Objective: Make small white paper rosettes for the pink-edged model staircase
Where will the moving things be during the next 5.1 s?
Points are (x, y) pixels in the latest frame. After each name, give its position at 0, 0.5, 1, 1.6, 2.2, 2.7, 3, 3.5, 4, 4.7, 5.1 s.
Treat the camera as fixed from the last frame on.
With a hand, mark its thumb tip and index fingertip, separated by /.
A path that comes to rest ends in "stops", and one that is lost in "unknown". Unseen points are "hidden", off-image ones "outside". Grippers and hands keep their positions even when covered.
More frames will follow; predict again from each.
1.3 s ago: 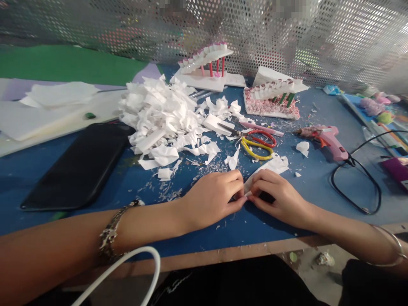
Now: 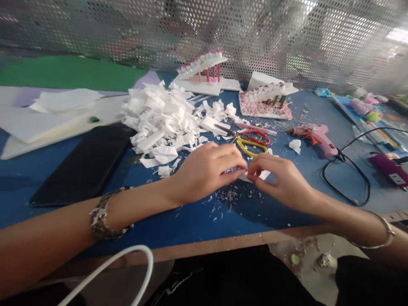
white paper strip: (258, 171) (245, 130) (247, 98) (245, 160) (244, 159) (244, 159) (244, 158) (245, 158) (244, 157) (242, 153) (252, 165)
left hand: (243, 170)/(244, 170) (254, 105)/(241, 116) (261, 80)/(253, 81) (247, 194)/(242, 194) (246, 186)/(241, 188) (245, 191)/(243, 189) (244, 190)/(240, 190) (245, 186)/(238, 187) (244, 186)/(242, 186) (249, 181)/(243, 178) (249, 165)/(246, 166)
right hand: (251, 175)/(250, 179) (253, 105)/(253, 112) (267, 79)/(257, 83) (253, 193)/(251, 194) (250, 189)/(251, 191) (251, 190)/(250, 191) (251, 190)/(249, 192) (250, 188)/(248, 190) (253, 184)/(251, 188) (253, 177)/(250, 178) (257, 165)/(254, 161)

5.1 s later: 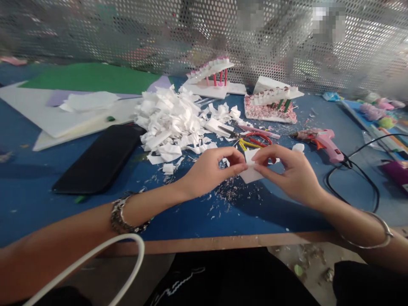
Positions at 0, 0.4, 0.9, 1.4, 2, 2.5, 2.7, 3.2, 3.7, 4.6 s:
white paper strip: (251, 166) (251, 166) (251, 167) (253, 166) (254, 175) (255, 176) (256, 178) (256, 182) (257, 181) (252, 182)
left hand: (248, 166)/(245, 167) (248, 168)/(246, 172) (250, 172)/(244, 178) (252, 176)/(250, 179) (251, 175)/(256, 177) (254, 171)/(255, 168) (255, 171)/(253, 165) (255, 173)/(253, 167) (255, 177)/(256, 178) (254, 180)/(251, 184)
right hand: (256, 166)/(253, 162) (253, 172)/(247, 168) (255, 174)/(249, 173) (254, 173)/(257, 175) (255, 174)/(256, 171) (256, 172)/(257, 173) (257, 172)/(257, 173) (257, 174)/(257, 176) (258, 173)/(260, 173) (261, 185)/(255, 181)

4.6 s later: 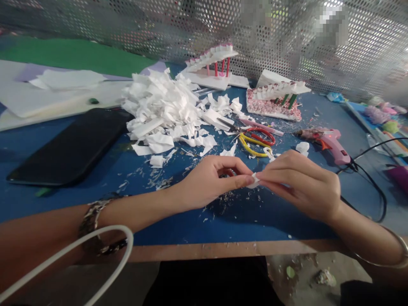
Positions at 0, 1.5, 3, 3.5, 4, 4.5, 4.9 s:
white paper strip: (254, 181) (259, 187) (260, 190) (255, 182) (262, 186) (259, 189) (260, 194)
right hand: (264, 185)/(258, 180) (264, 185)/(265, 182) (263, 189)/(255, 186) (266, 187)/(257, 186) (265, 185)/(257, 183) (259, 189)/(266, 185) (261, 187)/(263, 186)

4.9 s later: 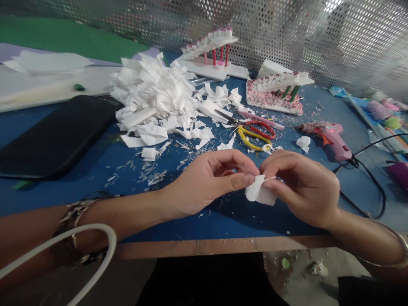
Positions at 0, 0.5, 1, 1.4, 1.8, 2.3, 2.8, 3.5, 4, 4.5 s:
white paper strip: (259, 190) (257, 184) (262, 185) (260, 187) (258, 182) (251, 164) (253, 153) (258, 169) (259, 146) (248, 149)
left hand: (257, 178)/(257, 179) (257, 174)/(256, 178) (259, 181)/(266, 178) (256, 173)/(262, 168) (257, 173)/(263, 177) (248, 166)/(244, 156) (241, 161)/(251, 148) (255, 191)/(250, 190) (242, 173)/(246, 176) (238, 186)/(236, 185)
right hand: (261, 182)/(263, 181) (261, 180)/(266, 183) (260, 181)/(263, 188) (261, 178)/(262, 184) (262, 175)/(265, 178) (265, 167)/(260, 158) (278, 147)/(271, 148) (270, 159)/(265, 157) (271, 139)/(261, 139) (248, 195)/(244, 186)

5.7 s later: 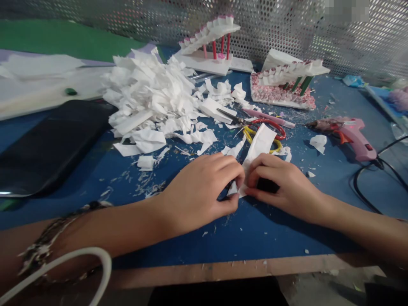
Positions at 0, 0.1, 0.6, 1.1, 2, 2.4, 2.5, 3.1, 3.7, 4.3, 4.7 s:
white paper strip: (254, 156) (255, 155) (255, 155) (249, 152) (248, 150) (249, 151) (250, 151) (246, 152) (246, 154) (245, 149) (245, 153)
left hand: (234, 191)/(237, 188) (233, 191)/(238, 187) (237, 195)/(237, 191) (242, 191)/(238, 191) (235, 186)/(240, 179) (245, 193)/(240, 181) (244, 191)/(240, 181) (242, 187)/(239, 189) (248, 196)/(241, 188) (249, 189)/(240, 185) (250, 187)/(242, 189)
right hand: (249, 190)/(253, 191) (250, 189)/(252, 190) (249, 194)/(247, 193) (249, 193)/(248, 190) (251, 187)/(251, 189) (252, 189)/(246, 189) (251, 187)/(248, 187) (251, 188)/(251, 189) (253, 191)/(252, 192) (251, 183)/(251, 183) (257, 185)/(252, 182)

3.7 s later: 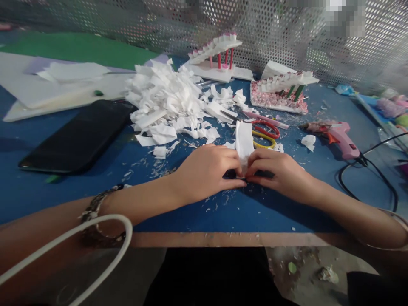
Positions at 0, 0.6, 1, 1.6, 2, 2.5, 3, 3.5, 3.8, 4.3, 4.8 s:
white paper strip: (244, 147) (243, 143) (243, 145) (245, 145) (249, 151) (252, 153) (252, 154) (254, 154) (254, 154) (255, 159) (253, 171)
left hand: (244, 183)/(239, 177) (245, 177)/(238, 174) (246, 174)/(240, 176) (250, 165)/(248, 168) (254, 167)/(248, 170) (252, 168)/(249, 170) (251, 167)/(249, 172) (252, 170)/(248, 176) (256, 178)/(250, 176) (252, 169)/(254, 167) (256, 177)/(252, 174)
right hand: (249, 179)/(249, 180) (248, 173)/(248, 174) (252, 172)/(248, 171) (252, 170)/(253, 161) (254, 172)/(252, 169) (255, 175)/(248, 172) (261, 176)/(249, 172) (256, 172)/(255, 171) (255, 171)/(259, 173) (257, 167)/(258, 169) (257, 174)/(258, 175)

